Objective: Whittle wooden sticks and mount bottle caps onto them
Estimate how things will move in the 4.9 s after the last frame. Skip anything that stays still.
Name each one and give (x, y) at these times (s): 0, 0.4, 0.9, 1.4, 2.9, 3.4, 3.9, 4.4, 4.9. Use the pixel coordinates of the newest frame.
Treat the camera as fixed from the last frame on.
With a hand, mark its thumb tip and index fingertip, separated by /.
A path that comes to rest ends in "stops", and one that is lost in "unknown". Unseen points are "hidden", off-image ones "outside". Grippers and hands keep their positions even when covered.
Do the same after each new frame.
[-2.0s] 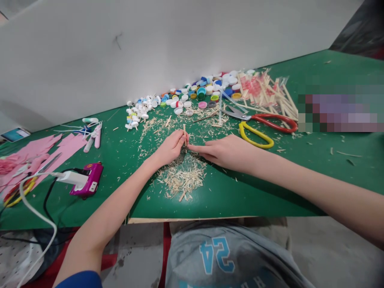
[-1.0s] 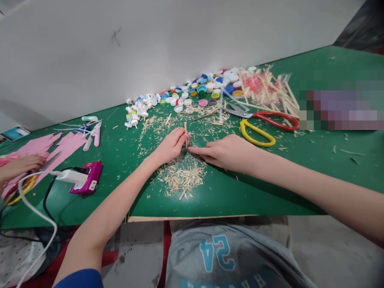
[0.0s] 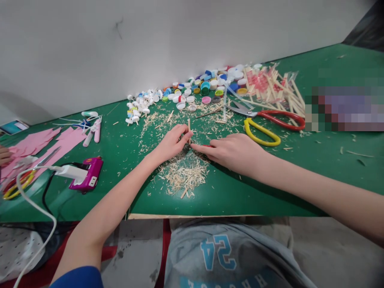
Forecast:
right hand: (207, 152)/(194, 146) (207, 150)/(195, 141) (207, 153)/(194, 147) (209, 153)/(192, 145) (209, 151)/(194, 141) (219, 146)/(193, 140) (210, 151)/(191, 140) (207, 151)/(190, 140) (206, 153)/(191, 140)

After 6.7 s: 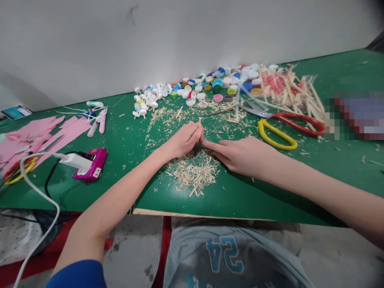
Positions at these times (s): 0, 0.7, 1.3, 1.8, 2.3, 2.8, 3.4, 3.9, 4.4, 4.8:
short wooden stick: (200, 129) (198, 127) (195, 127) (197, 128) (197, 128) (197, 131) (199, 132) (209, 129) (221, 129) hidden
red-handled scissors: (208, 150) (207, 148) (206, 148) (207, 147) (208, 150) (207, 148) (209, 149) (223, 141) (243, 126) (245, 127)
left hand: (203, 127)/(201, 140) (202, 125)/(200, 139) (200, 124)/(201, 136) (201, 124)/(202, 137) (202, 125)/(200, 139) (201, 124)/(203, 137) (203, 124)/(203, 139) (212, 131)/(203, 142) (218, 132)/(209, 136) (223, 117)/(217, 117)
right hand: (215, 153)/(204, 143) (220, 151)/(201, 139) (221, 150)/(201, 142) (222, 149)/(202, 140) (217, 153)/(203, 144) (223, 149)/(202, 140) (217, 153)/(204, 145) (227, 135)/(217, 120) (238, 125)/(240, 131) (242, 120)/(247, 127)

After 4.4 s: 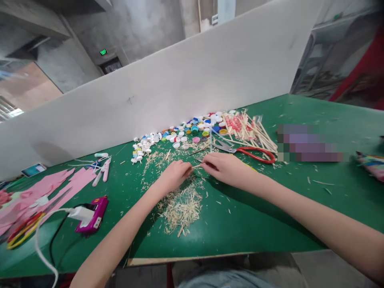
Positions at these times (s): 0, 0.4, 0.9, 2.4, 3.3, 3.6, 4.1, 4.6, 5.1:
red bottle cap: hidden hidden hidden hidden (215, 125) (205, 155) (198, 183) (200, 191) (200, 192)
left hand: (194, 170)/(189, 173) (196, 157)/(194, 157) (196, 144)/(196, 144) (220, 124)/(217, 124) (213, 119)/(215, 126) (205, 145)/(206, 153) (199, 173)/(200, 181) (202, 180)/(203, 189) (202, 184)/(202, 190)
right hand: (202, 165)/(208, 168) (206, 160)/(215, 164) (209, 157)/(216, 161) (207, 172)/(207, 173) (208, 172)/(206, 170) (206, 172)/(207, 170) (204, 169)/(208, 168) (210, 159)/(216, 160) (212, 159)/(218, 161)

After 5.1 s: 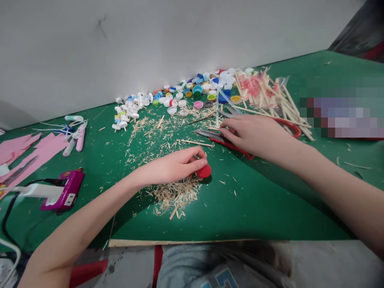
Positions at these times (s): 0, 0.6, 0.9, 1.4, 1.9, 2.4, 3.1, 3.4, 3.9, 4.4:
red-handled scissors: (217, 138) (219, 137) (219, 127) (213, 141) stops
red bottle cap: (204, 171) (201, 170) (200, 167) (200, 171) (203, 172) (199, 168) (195, 162) stops
thin metal awl: (202, 118) (202, 118) (202, 118) (202, 118) (202, 118) (198, 117) (202, 160) (198, 160) (196, 159) (196, 158)
left hand: (210, 161)/(206, 168) (211, 177)/(205, 172) (209, 176)/(202, 170) (209, 180)/(201, 172) (215, 182)/(203, 171) (213, 181)/(199, 169) (205, 174)/(192, 162) stops
right hand: (222, 129)/(227, 132) (217, 143)/(223, 137) (218, 132)/(219, 125) (208, 124)/(207, 121) (202, 122)/(201, 121) (202, 118)/(201, 117) (209, 157)/(203, 158) (205, 159)/(200, 164) (201, 161)/(199, 165) (199, 162)/(198, 164)

